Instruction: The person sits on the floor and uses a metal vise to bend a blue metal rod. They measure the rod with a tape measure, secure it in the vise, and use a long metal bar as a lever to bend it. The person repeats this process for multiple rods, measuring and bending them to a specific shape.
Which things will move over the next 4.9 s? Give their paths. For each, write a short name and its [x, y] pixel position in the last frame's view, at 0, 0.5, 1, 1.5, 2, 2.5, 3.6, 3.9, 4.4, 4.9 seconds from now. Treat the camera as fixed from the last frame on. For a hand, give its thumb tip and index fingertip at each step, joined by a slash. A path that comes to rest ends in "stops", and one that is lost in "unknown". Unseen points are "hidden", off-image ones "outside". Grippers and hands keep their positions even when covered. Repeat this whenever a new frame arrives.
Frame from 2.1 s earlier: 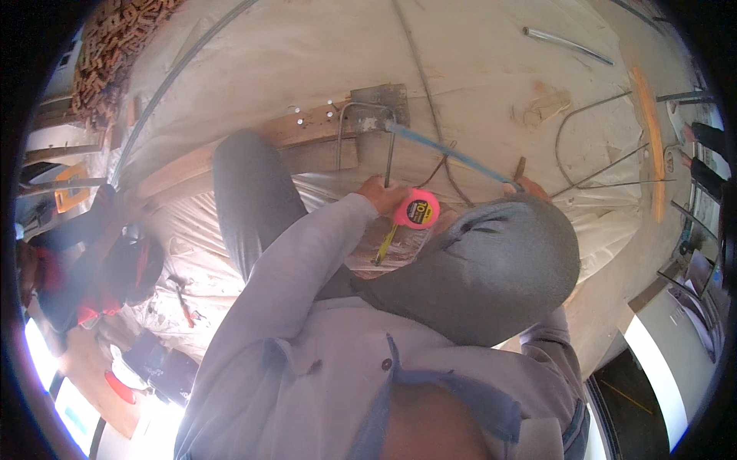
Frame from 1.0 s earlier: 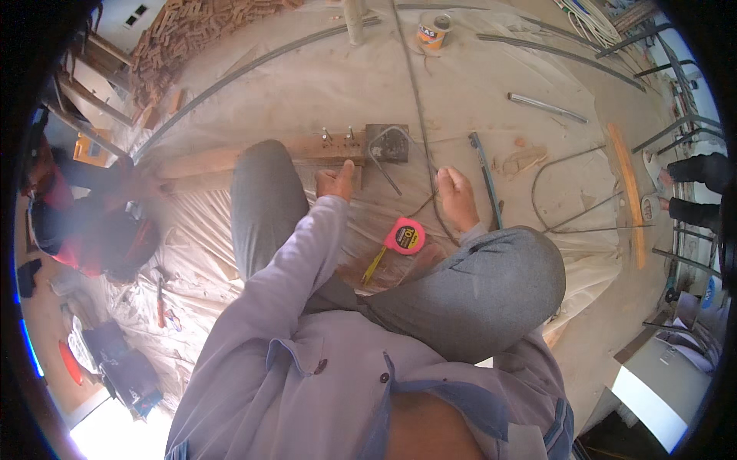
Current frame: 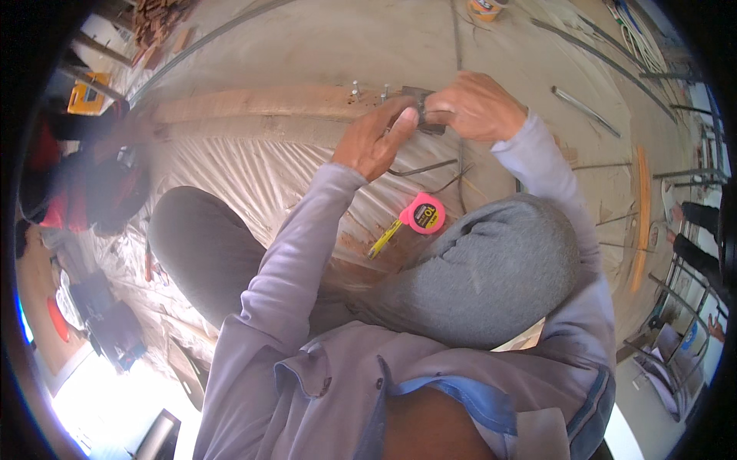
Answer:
U-shaped bent metal rod: [398, 171] [415, 129] [413, 152] [465, 158] [439, 162] [440, 162] [437, 165] [444, 157] [458, 152] [459, 192]
left hand: [413, 110]/[409, 105] [400, 36]/[415, 53] [348, 50]/[360, 52] [369, 143]/[382, 142] [346, 113]/[359, 117] [348, 103]/[357, 112] [383, 108]/[359, 107] [382, 100]/[361, 106] [352, 89]/[371, 100] [448, 46]/[461, 73]
right hand: [432, 118]/[438, 113] [488, 113]/[460, 106] [446, 98]/[448, 102] [444, 105]/[450, 104] [443, 112]/[447, 98] [438, 106]/[440, 89] [433, 107]/[431, 94] [429, 106]/[434, 89] [453, 107]/[424, 102] [447, 138]/[438, 130]

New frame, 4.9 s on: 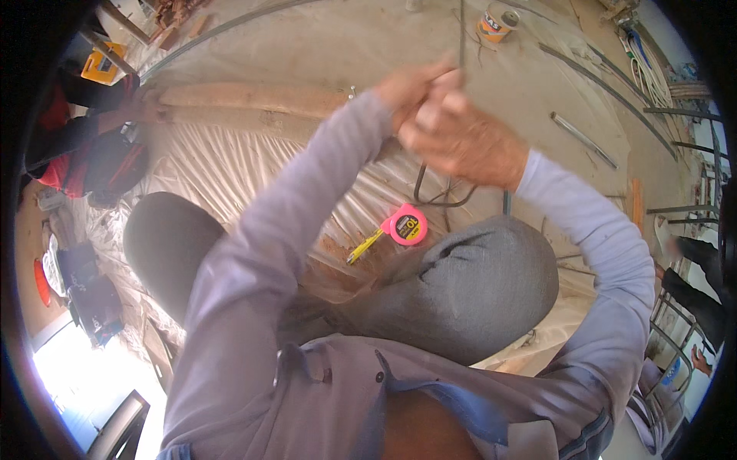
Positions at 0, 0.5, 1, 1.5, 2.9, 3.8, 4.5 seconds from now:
U-shaped bent metal rod: [442, 204] [393, 128] [377, 123] [381, 118] [383, 120] [376, 119] [383, 119]
pink tape measure: [405, 225] [405, 225] [405, 225] [405, 225] [405, 225] [444, 229] [455, 155]
left hand: [448, 59]/[457, 86] [366, 119]/[357, 142] [376, 141]/[374, 146] [371, 130]/[375, 142] [379, 123]/[379, 138] [375, 123]/[373, 144] [379, 121]/[378, 138]
right hand: [435, 149]/[427, 140] [448, 135]/[458, 133] [454, 136]/[452, 126] [453, 150]/[453, 144] [509, 218]/[520, 222] [432, 244]/[435, 222] [445, 175]/[467, 173]

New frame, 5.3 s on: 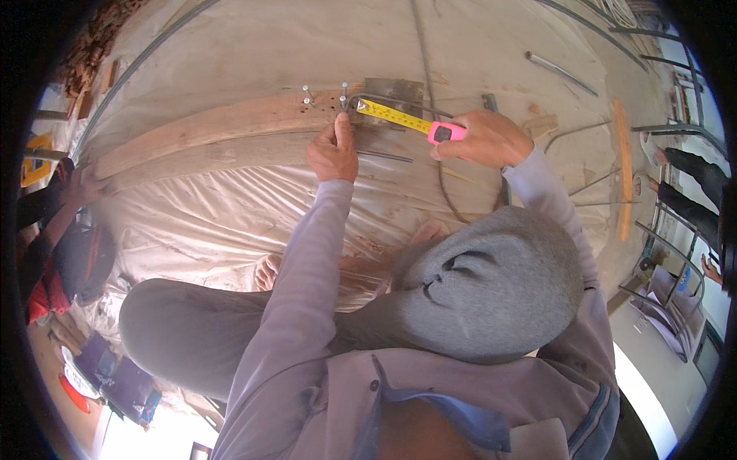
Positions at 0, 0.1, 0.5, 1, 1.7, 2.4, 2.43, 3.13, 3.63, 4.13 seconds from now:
U-shaped bent metal rod: [346, 108] [346, 109] [347, 110] [342, 110] [345, 104] [337, 106] [338, 107] [343, 104] [343, 111] [327, 111]
blue metal bending lever bar: [492, 106] [492, 106] [492, 106] [492, 106] [505, 143] [505, 144] [506, 144] [512, 151] stops
pink tape measure: [447, 133] [447, 134] [480, 185] [399, 220] [406, 217] stops
left hand: [343, 115]/[346, 135] [343, 115]/[346, 137] [346, 117]/[348, 129] [333, 120]/[348, 138] [341, 106]/[348, 126] [332, 113]/[335, 123] [330, 114]/[335, 124] [330, 110]/[337, 122] [334, 119]/[352, 136] [318, 123]/[338, 140]
right hand: [439, 155]/[464, 147] [438, 156]/[463, 147] [477, 204]/[475, 185] [402, 238]/[396, 200] [501, 184]/[514, 177] [499, 185]/[508, 176] [499, 185]/[508, 177] [434, 122]/[436, 121] [434, 119]/[435, 121] [427, 113]/[430, 114]

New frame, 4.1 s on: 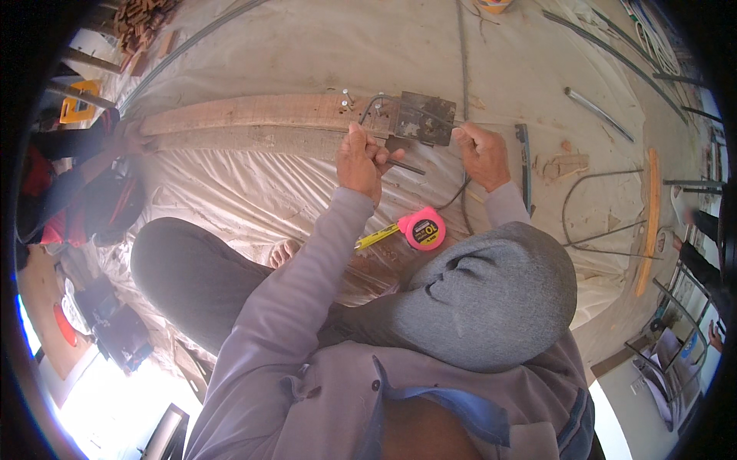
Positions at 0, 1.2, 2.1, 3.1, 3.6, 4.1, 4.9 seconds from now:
pink tape measure: [423, 229] [423, 229] [521, 232] [478, 163] [488, 137] [488, 133] [482, 128]
left hand: [354, 126]/[370, 144] [362, 129]/[387, 146] [364, 126]/[379, 152] stops
right hand: [457, 133]/[461, 135] [530, 201]/[536, 201] [512, 242]/[510, 220] [467, 169]/[461, 148] [477, 142]/[470, 121] [480, 131]/[466, 121] [468, 125]/[461, 126]

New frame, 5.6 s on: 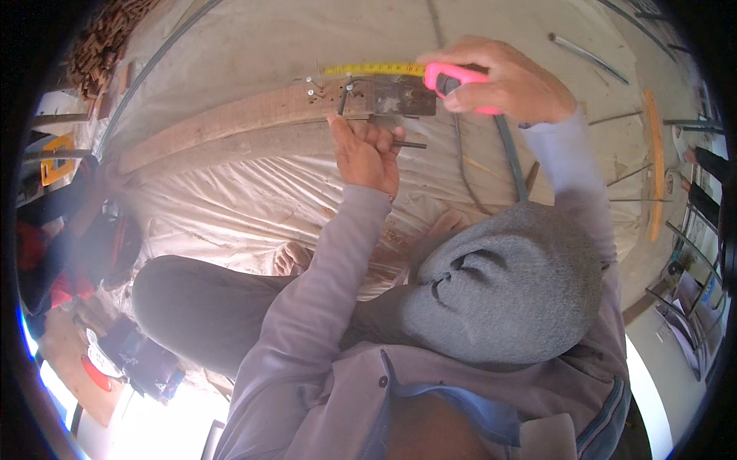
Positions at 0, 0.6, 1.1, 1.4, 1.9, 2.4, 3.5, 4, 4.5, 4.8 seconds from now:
U-shaped bent metal rod: [342, 105] [355, 105] [360, 95] [360, 94] [355, 99] stops
blue metal bending lever bar: [509, 147] [509, 147] [509, 147] [509, 147] [509, 147] [509, 147] [509, 147] [512, 126] [587, 134] [669, 113]
pink tape measure: [458, 85] [499, 123] [485, 131] [472, 144] [463, 135] [463, 129] [507, 212] [508, 171] stops
left hand: [328, 116]/[360, 142] [342, 119]/[371, 134] [347, 102]/[374, 117] [346, 103]/[373, 115] [345, 106]/[372, 120] [344, 107]/[369, 126] [342, 107]/[370, 123] [343, 106]/[367, 122] [339, 108]/[364, 126] [344, 106]/[368, 123]
right hand: [466, 108]/[437, 67] [504, 133]/[483, 96] [482, 126]/[465, 109] [468, 136]/[456, 125] [454, 121]/[441, 125] [452, 118]/[440, 121] [509, 220]/[506, 198] [516, 181]/[529, 176] [584, 147]/[572, 141] [660, 123]/[645, 114]

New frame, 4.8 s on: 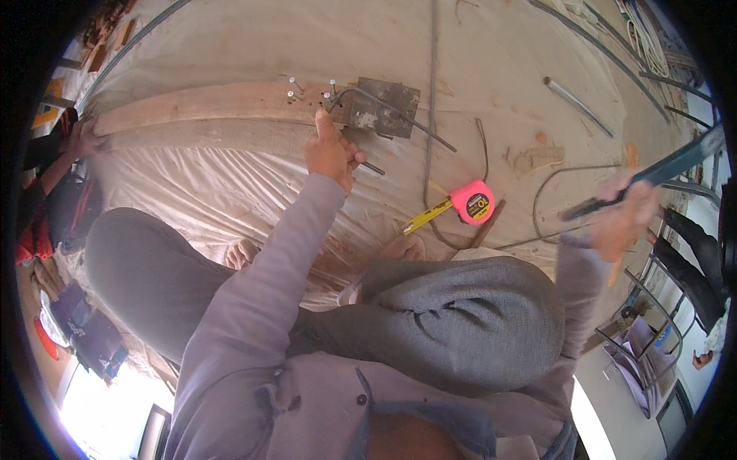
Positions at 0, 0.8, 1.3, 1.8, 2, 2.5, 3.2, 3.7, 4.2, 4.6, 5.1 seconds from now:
blue metal bending lever bar: [651, 176] [484, 88] [468, 76] [467, 74] [468, 76] [473, 80] [466, 73] [469, 72] [476, 83] [480, 82] [482, 85]
right hand: [638, 182]/[624, 170] [534, 70]/[539, 46] [513, 55]/[514, 32] [509, 52]/[510, 27] [512, 57]/[514, 33] [514, 54]/[516, 28] [505, 50]/[505, 24] [510, 47]/[511, 22] [517, 66]/[525, 42] [509, 73]/[523, 52] [504, 80]/[517, 55]

